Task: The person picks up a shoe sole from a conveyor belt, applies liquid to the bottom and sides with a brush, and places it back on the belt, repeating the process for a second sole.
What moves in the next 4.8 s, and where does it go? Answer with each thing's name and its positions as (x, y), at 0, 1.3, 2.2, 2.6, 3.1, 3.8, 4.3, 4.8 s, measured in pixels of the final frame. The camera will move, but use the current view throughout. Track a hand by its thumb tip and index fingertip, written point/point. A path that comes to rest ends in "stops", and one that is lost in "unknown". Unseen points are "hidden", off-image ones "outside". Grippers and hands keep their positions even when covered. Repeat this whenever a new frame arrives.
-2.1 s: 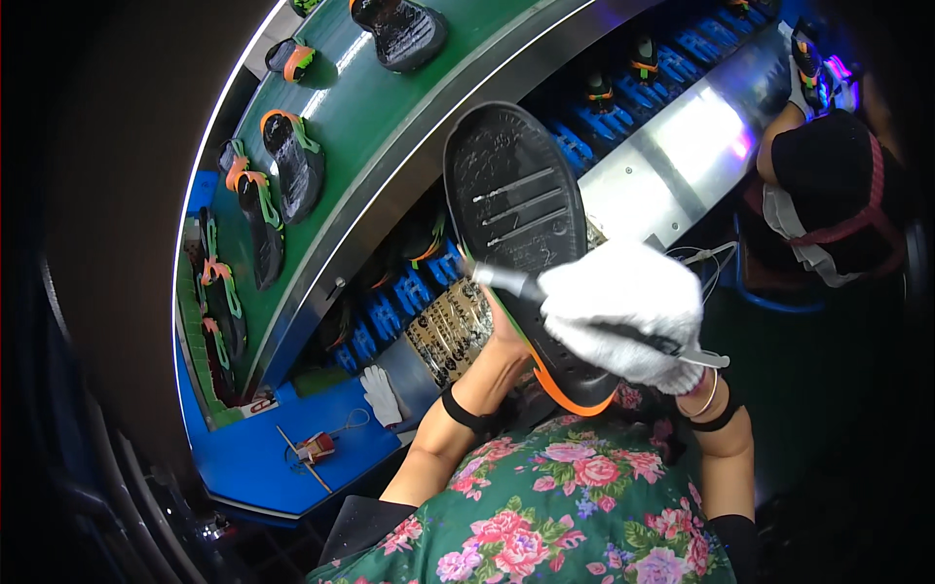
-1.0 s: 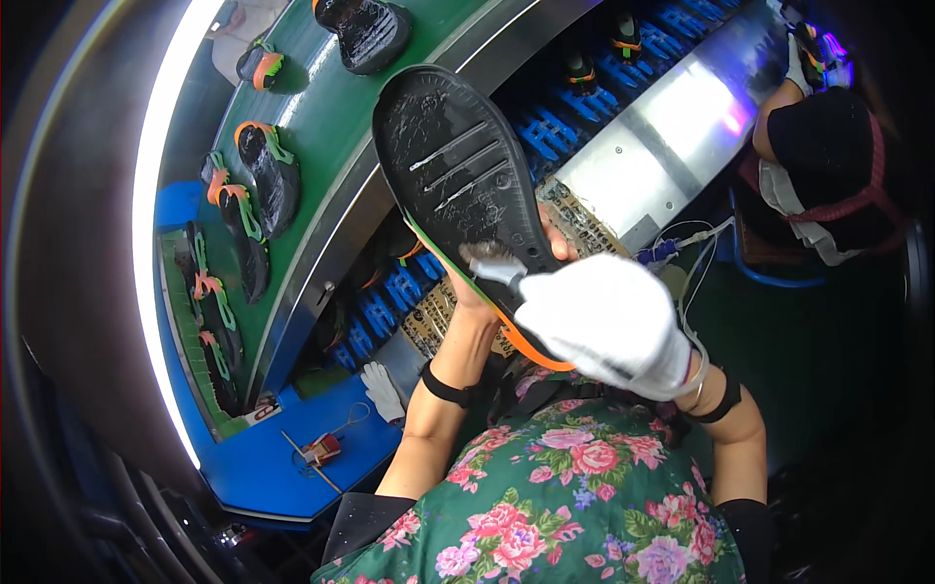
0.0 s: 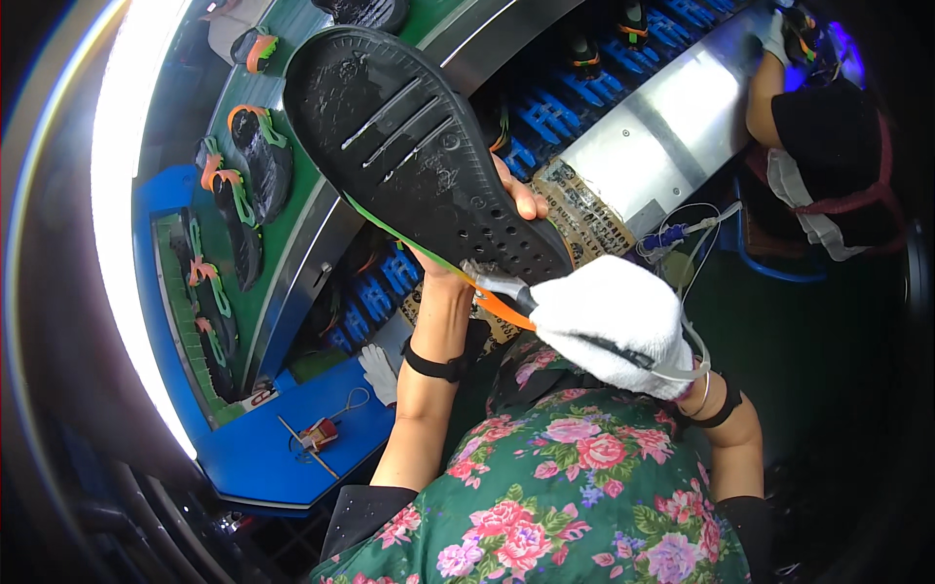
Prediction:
black shoe sole with orange and green trim: (427, 178) (396, 171) (420, 168) (420, 166) (418, 174) (450, 176) (488, 184) (513, 194)
black-handled glue brush with tube: (529, 298) (547, 327) (534, 329) (549, 326) (554, 314) (566, 298) (529, 319) (507, 355)
left hand: (413, 197)/(491, 173) (424, 192)/(483, 178) (398, 189)/(496, 166) (396, 192)/(499, 169) (438, 188)/(499, 178) (460, 185)/(511, 181) (370, 168)/(496, 125) (402, 155)/(527, 160)
right hand: (554, 333)/(544, 308) (552, 355)/(539, 338) (547, 373)/(539, 369) (566, 369)/(552, 358) (571, 346)/(563, 333) (581, 331)/(583, 315) (552, 351)/(532, 343) (536, 378)/(526, 364)

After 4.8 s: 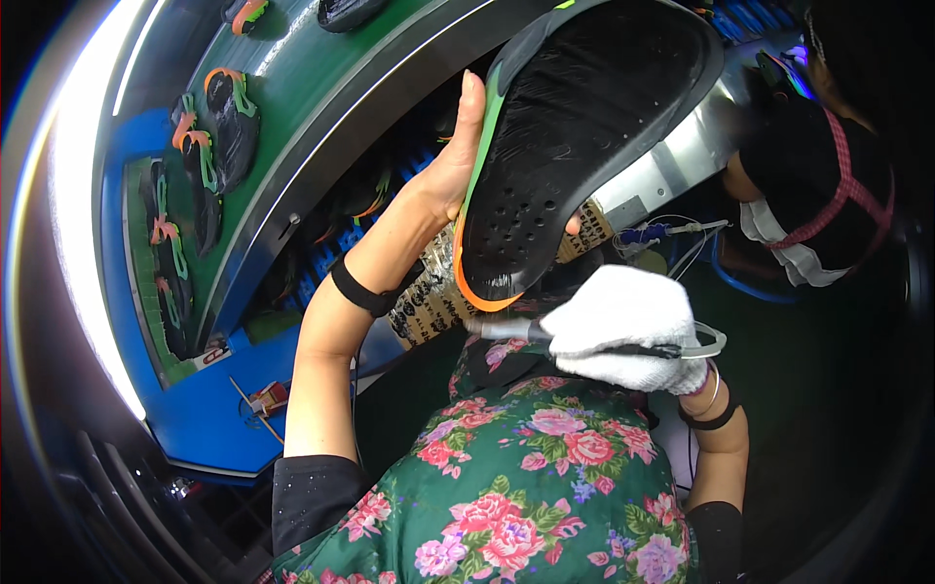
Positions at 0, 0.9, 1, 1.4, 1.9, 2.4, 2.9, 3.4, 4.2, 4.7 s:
black shoe sole with orange and green trim: (562, 146) (548, 205) (546, 199) (535, 203) (516, 183) (559, 172) (568, 191) (561, 163) (524, 120) (524, 89)
black-handled glue brush with tube: (538, 330) (511, 306) (514, 288) (565, 208) (592, 231) (643, 204) (630, 109) (613, 170) (652, 135) (581, 224)
left hand: (443, 72)/(580, 115) (539, 115)/(575, 180) (526, 106)/(569, 176) (507, 160)/(557, 169) (503, 195)/(561, 203) (470, 198)/(566, 174) (499, 208)/(594, 189) (475, 193)/(587, 174) (453, 129)/(595, 92) (483, 105)/(610, 72)
right hand: (566, 361)/(562, 343) (541, 344)/(525, 326) (539, 323)/(527, 304) (587, 233)/(583, 209) (612, 263)/(614, 239) (653, 254)/(668, 231) (651, 229)/(640, 180) (646, 292)/(655, 228) (673, 209)/(691, 183) (598, 305)/(592, 281)

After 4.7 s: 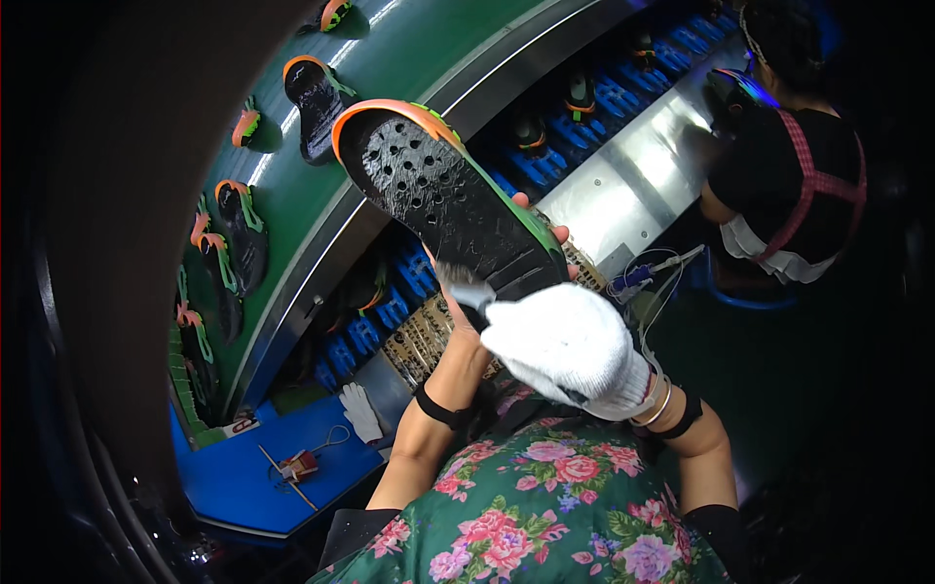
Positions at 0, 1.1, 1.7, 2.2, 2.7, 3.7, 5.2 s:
black shoe sole with orange and green trim: (456, 222) (452, 230) (451, 221) (462, 222) (496, 234) (494, 276) (527, 250)
black-handled glue brush with tube: (491, 308) (507, 360) (503, 348) (497, 346) (488, 330) (475, 381) (589, 169)
left hand: (432, 238)/(513, 191) (399, 238)/(507, 185) (393, 244)/(496, 186) (404, 245)/(514, 220) (424, 227)/(497, 221) (448, 244)/(482, 256) (478, 242)/(558, 254)
right hand: (514, 354)/(497, 341) (535, 383)/(527, 369) (522, 380)/(514, 366) (520, 365)/(519, 352) (515, 356)/(499, 343) (507, 400)/(479, 387) (605, 211)/(591, 186)

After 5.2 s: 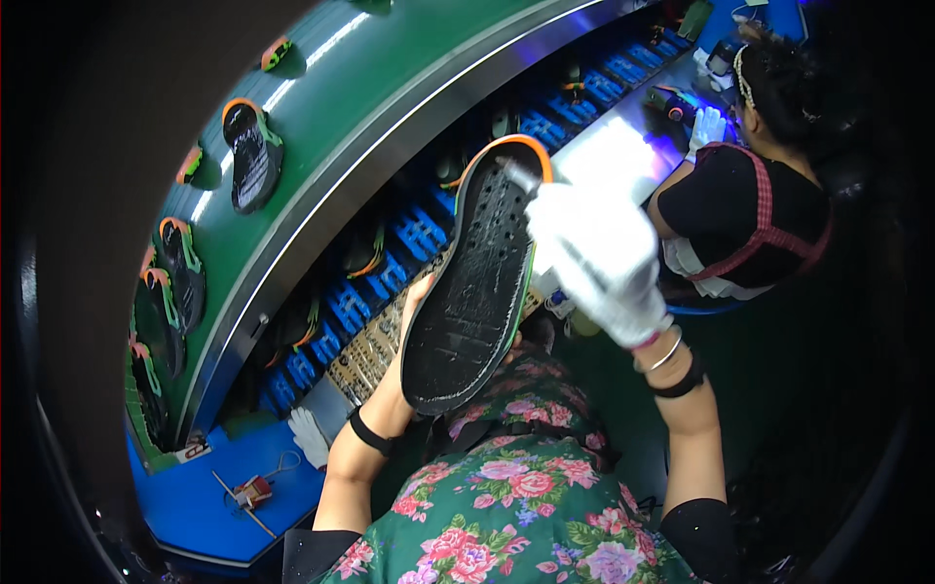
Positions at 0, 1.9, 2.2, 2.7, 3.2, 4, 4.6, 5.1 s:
black shoe sole with orange and green trim: (475, 277) (403, 182) (379, 47) (373, 47) (337, 64) stops
black-handled glue brush with tube: (539, 197) (638, 354) (667, 335) (667, 313) (726, 274) (766, 192) (786, 206) (763, 267)
left hand: (426, 268)/(506, 278) (321, 210)/(497, 147) (354, 27)/outside (380, 56)/(455, 15) outside outside outside outside
right hand: (554, 239)/(541, 215) (653, 361)/(655, 349) (679, 342)/(677, 326) (679, 318)/(676, 304) (739, 281)/(741, 268) (774, 198)/(765, 189) (793, 218)/(794, 208) (771, 275)/(771, 265)

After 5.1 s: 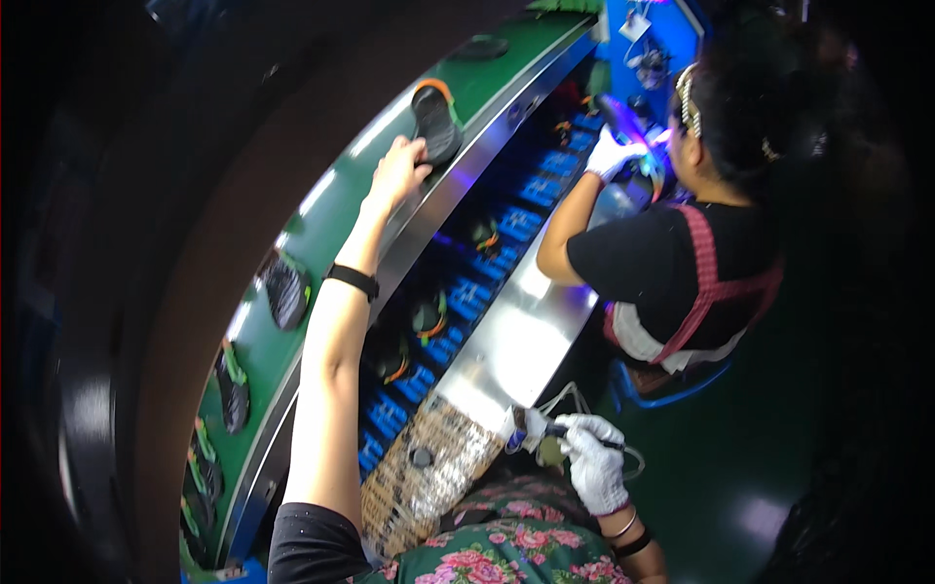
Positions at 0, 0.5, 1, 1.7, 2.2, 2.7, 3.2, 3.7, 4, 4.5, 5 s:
black shoe sole with orange and green trim: (435, 124) (330, 358) (357, 514) (359, 514) (360, 500) (353, 494) (365, 476) (366, 468) (361, 467) (369, 472) (353, 471)
black-handled glue brush with tube: (557, 429) (522, 443) (404, 491) (354, 518) (336, 505) (319, 473) (317, 477) (316, 499) (321, 496) (337, 480) (336, 501)
left hand: (428, 172)/(420, 159) (275, 395)/(259, 390) (317, 456)/(331, 452) (322, 500)/(375, 509) (317, 490)/(359, 474) (314, 497)/(360, 471) (324, 488)/(371, 463) (333, 485)/(373, 463) (334, 481)/(372, 466) (341, 473)/(374, 470) (322, 471)/(369, 464)
right hand: (574, 431)/(569, 424) (538, 445)/(535, 435) (417, 494)/(409, 484) (362, 528)/(358, 513) (348, 516)/(343, 511) (337, 500)/(322, 493) (334, 511)/(319, 496) (336, 521)/(321, 506) (339, 518)/(322, 504) (356, 509)/(342, 498) (352, 515)/(340, 509)

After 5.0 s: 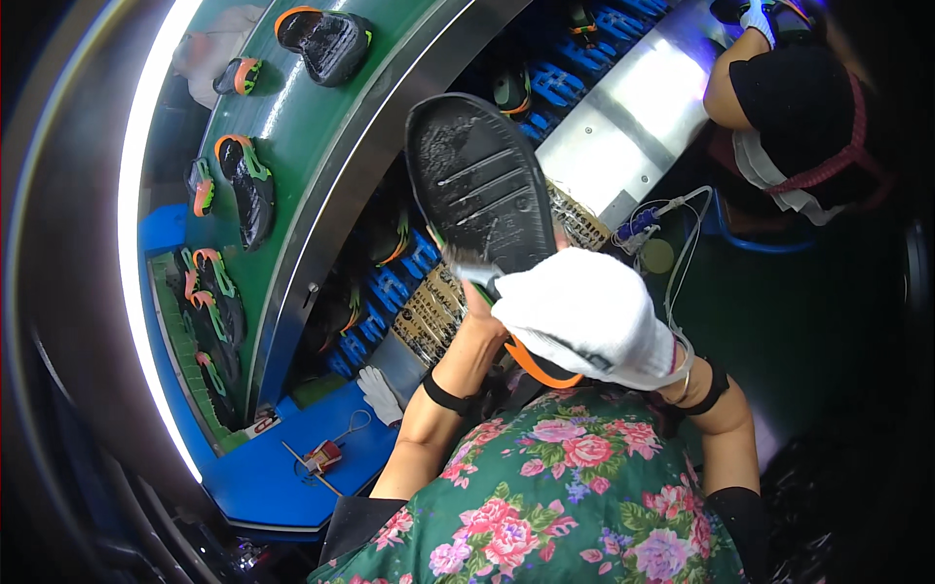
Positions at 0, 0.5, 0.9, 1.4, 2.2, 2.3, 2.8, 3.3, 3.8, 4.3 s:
black shoe sole with orange and green trim: (494, 231) (468, 223) (439, 224) (410, 220) (398, 218) (393, 221) (383, 218) (368, 219) (351, 227) (375, 222)
black-handled glue brush with tube: (500, 285) (513, 269) (499, 293) (483, 327) (503, 319) (500, 321) (498, 330) (502, 335) (493, 348) (484, 351)
left hand: (423, 242)/(535, 212) (424, 230)/(523, 222) (420, 236)/(501, 225) (352, 250)/(466, 220) (336, 251)/(455, 219) (342, 245)/(454, 220) (356, 236)/(445, 218) (383, 237)/(452, 225) (363, 250)/(435, 224) (356, 254)/(446, 215)
right hand: (532, 314)/(517, 301) (541, 313)/(524, 297) (526, 333)/(516, 324) (513, 357)/(497, 347) (530, 346)/(521, 325) (529, 351)/(518, 332) (528, 358)/(518, 334) (531, 362)/(521, 344) (518, 376)/(503, 361) (509, 391)/(491, 389)

